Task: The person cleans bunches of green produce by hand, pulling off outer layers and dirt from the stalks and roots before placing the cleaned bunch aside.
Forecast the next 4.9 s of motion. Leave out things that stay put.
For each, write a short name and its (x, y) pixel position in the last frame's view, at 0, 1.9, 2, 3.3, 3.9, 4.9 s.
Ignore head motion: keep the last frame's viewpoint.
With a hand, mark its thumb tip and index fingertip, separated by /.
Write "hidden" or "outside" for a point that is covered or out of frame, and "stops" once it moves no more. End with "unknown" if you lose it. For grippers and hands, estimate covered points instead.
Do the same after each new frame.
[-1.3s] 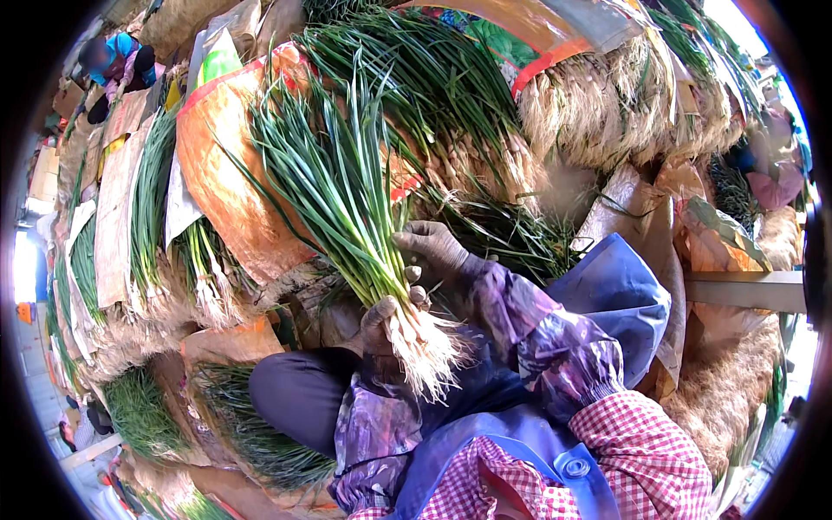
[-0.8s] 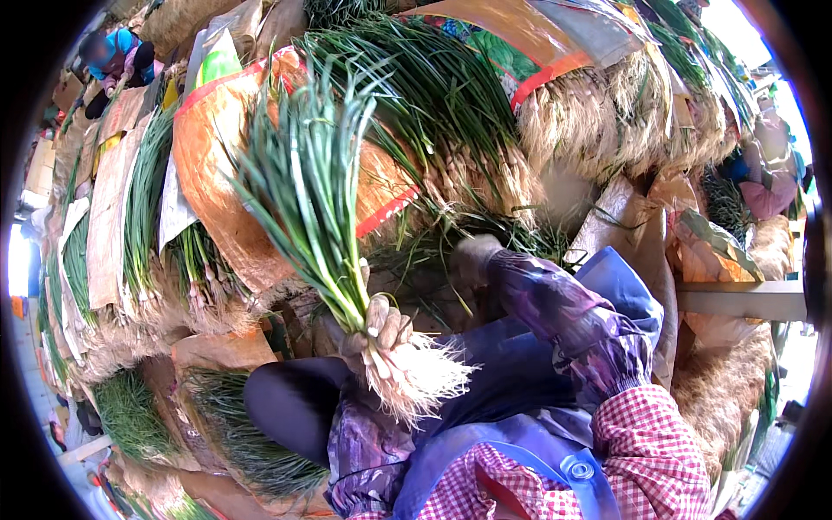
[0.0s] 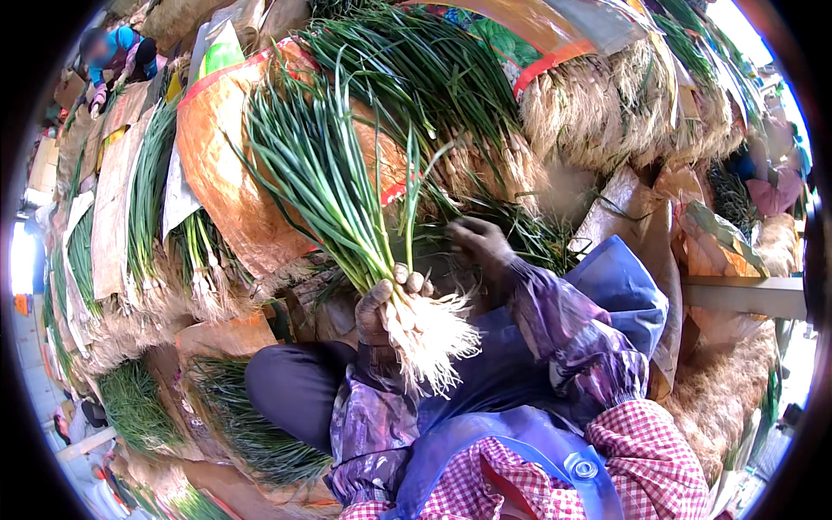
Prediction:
large bunch of green onions: (348, 230) (350, 239) (351, 237) (364, 240) (348, 247) (350, 236)
left hand: (384, 289)/(398, 281) (382, 294)/(402, 271) (378, 296)/(403, 272) (398, 292)/(424, 286) (378, 299)/(400, 265) (384, 294)/(405, 283)
right hand: (445, 232)/(440, 234) (461, 210)/(459, 222) (456, 214)/(455, 224) (426, 239)/(426, 236) (443, 218)/(448, 212) (420, 209)/(423, 212)

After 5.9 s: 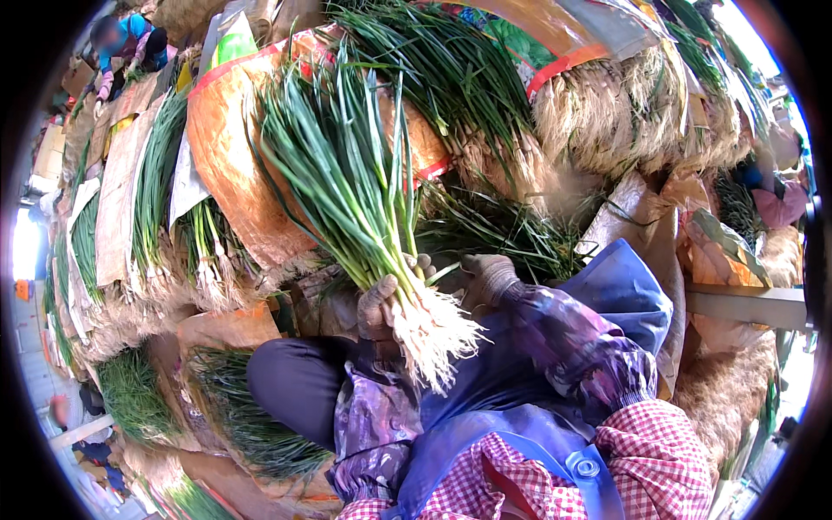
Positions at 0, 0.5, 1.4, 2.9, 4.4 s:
left hand: (393, 279)/(410, 259) (389, 287)/(412, 268) (375, 290)/(400, 269) (407, 286)/(427, 274) (391, 288)/(411, 265)
right hand: (459, 283)/(460, 278) (411, 233)/(414, 238) (453, 297)/(439, 274) (421, 222)/(438, 211) (430, 281)/(424, 267)

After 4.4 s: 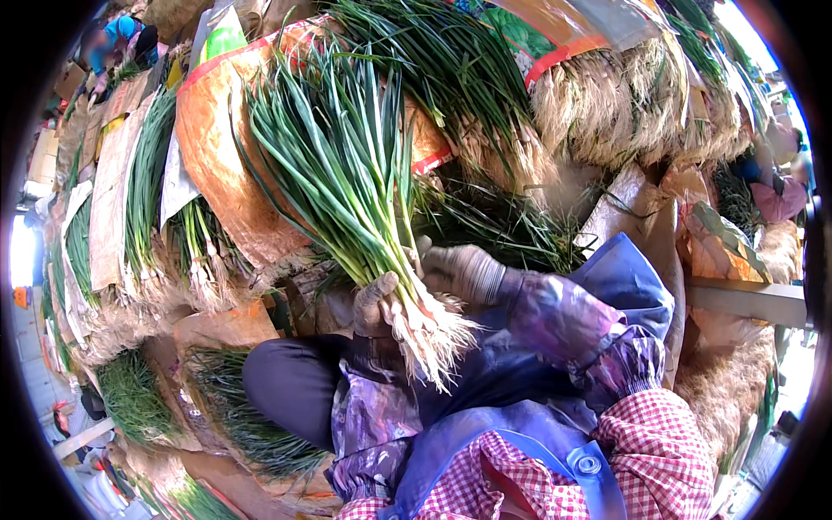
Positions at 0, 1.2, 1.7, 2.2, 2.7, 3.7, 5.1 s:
large bunch of green onions: (365, 230) (364, 228) (357, 240) (361, 225) (352, 232) (374, 231) (348, 234)
left hand: (387, 285)/(408, 260) (374, 285)/(393, 248) (374, 290)/(401, 258) (364, 279)/(395, 247) (373, 281)/(411, 248) (387, 285)/(411, 262) (351, 296)/(388, 268)
right hand: (428, 277)/(421, 262) (436, 180)/(445, 177) (451, 308)/(438, 294) (462, 166)/(472, 157) (450, 152)/(465, 148) (465, 218)/(465, 215) (451, 237)/(452, 228)

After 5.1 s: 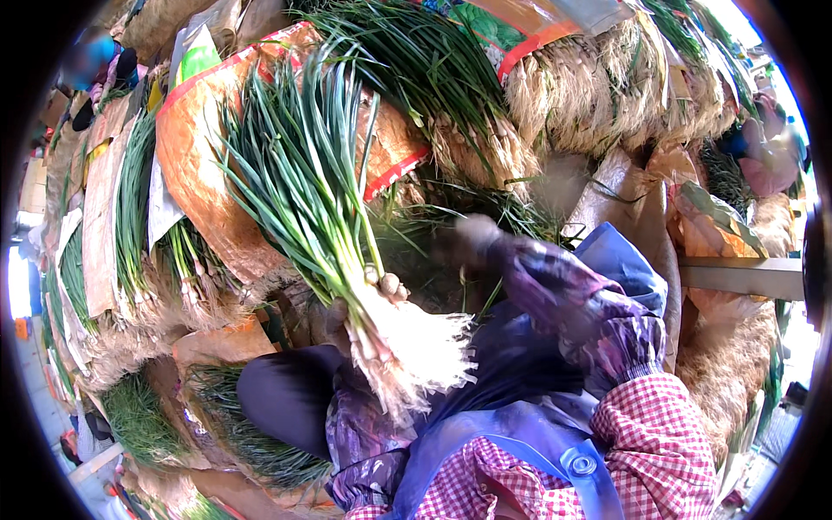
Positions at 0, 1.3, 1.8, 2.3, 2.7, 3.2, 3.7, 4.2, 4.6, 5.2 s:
large bunch of green onions: (330, 243) (342, 241) (347, 240) (350, 228) (342, 232) (339, 231) (344, 236) (341, 232) (332, 239) (326, 244)
left hand: (337, 305)/(372, 274) (326, 299)/(365, 269) (334, 302)/(374, 266) (366, 279)/(398, 249) (346, 282)/(390, 254) (364, 284)/(392, 256) (338, 297)/(375, 259) (359, 292)/(394, 256) (340, 306)/(386, 269) (332, 301)/(373, 258)
right hand: (437, 238)/(438, 228) (406, 236)/(411, 230) (432, 175)/(449, 167) (429, 288)/(425, 274) (408, 222)/(407, 228) (425, 254)/(428, 245) (426, 156)/(437, 151) (431, 293)/(433, 282) (456, 240)/(459, 234) (432, 134)/(441, 133)

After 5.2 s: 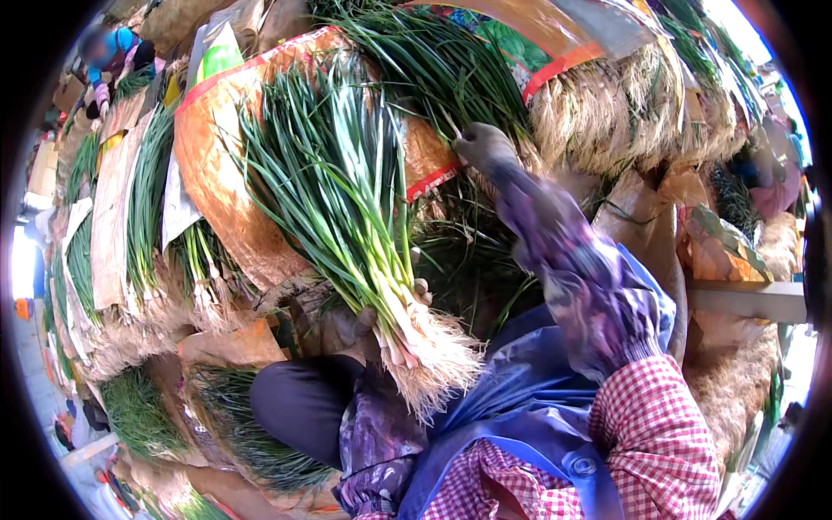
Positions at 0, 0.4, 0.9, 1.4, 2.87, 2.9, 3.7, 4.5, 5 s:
large bunch of green onions: (359, 250) (380, 261) (388, 269) (386, 268) (332, 266) (330, 267) (343, 277) (390, 237) (232, 444)
left hand: (362, 308)/(404, 267) (389, 296)/(426, 261) (387, 294)/(425, 267) (364, 304)/(402, 274) (301, 333)/(316, 314) (297, 338)/(312, 318) (312, 322)/(337, 309) (398, 161)/(446, 156) (324, 330)/(364, 323)
right hand: (467, 146)/(475, 146) (449, 302)/(449, 258) (465, 296)/(466, 287) (452, 289)/(447, 281) (413, 332)/(416, 307) (397, 344)/(397, 324) (445, 320)/(431, 302) (580, 315)/(583, 269) (416, 435)/(394, 435)

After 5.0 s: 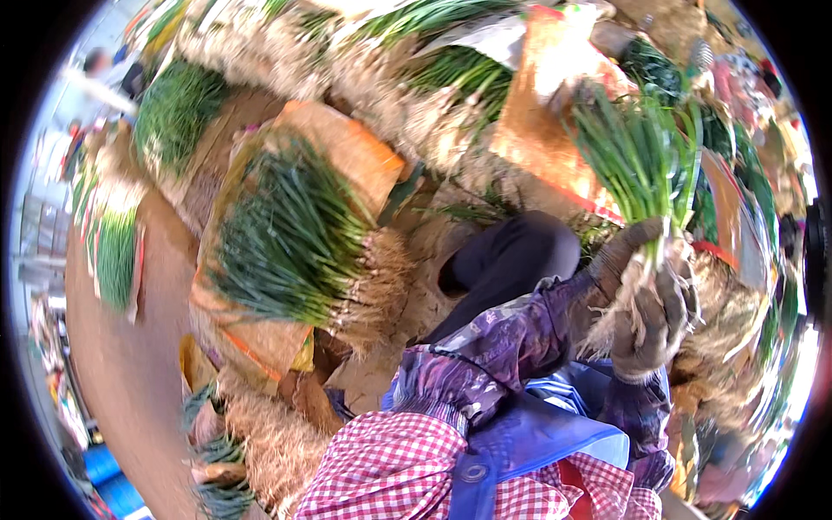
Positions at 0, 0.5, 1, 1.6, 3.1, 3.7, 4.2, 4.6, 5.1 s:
large bunch of green onions: (647, 201) (301, 144) (307, 202) (325, 192) stops
single green onion stalk: hidden hidden hidden hidden (661, 219) (597, 239) (583, 237) (594, 244) (583, 239)
left hand: (652, 219)/(674, 234) (357, 166)/(392, 157) (353, 238)/(359, 235) (360, 249)/(343, 252) (584, 267)/(589, 253) (586, 270)/(584, 272) (559, 264)/(557, 264) (569, 259)/(574, 273) (557, 246)/(549, 273)
right hand: (625, 307)/(641, 290) (472, 256)/(466, 198) (577, 242)/(573, 222) (564, 306)/(561, 299) (637, 234)/(641, 242) (577, 276)/(575, 269) (565, 289)/(571, 296) (550, 308)/(554, 313) (552, 276)/(553, 272)

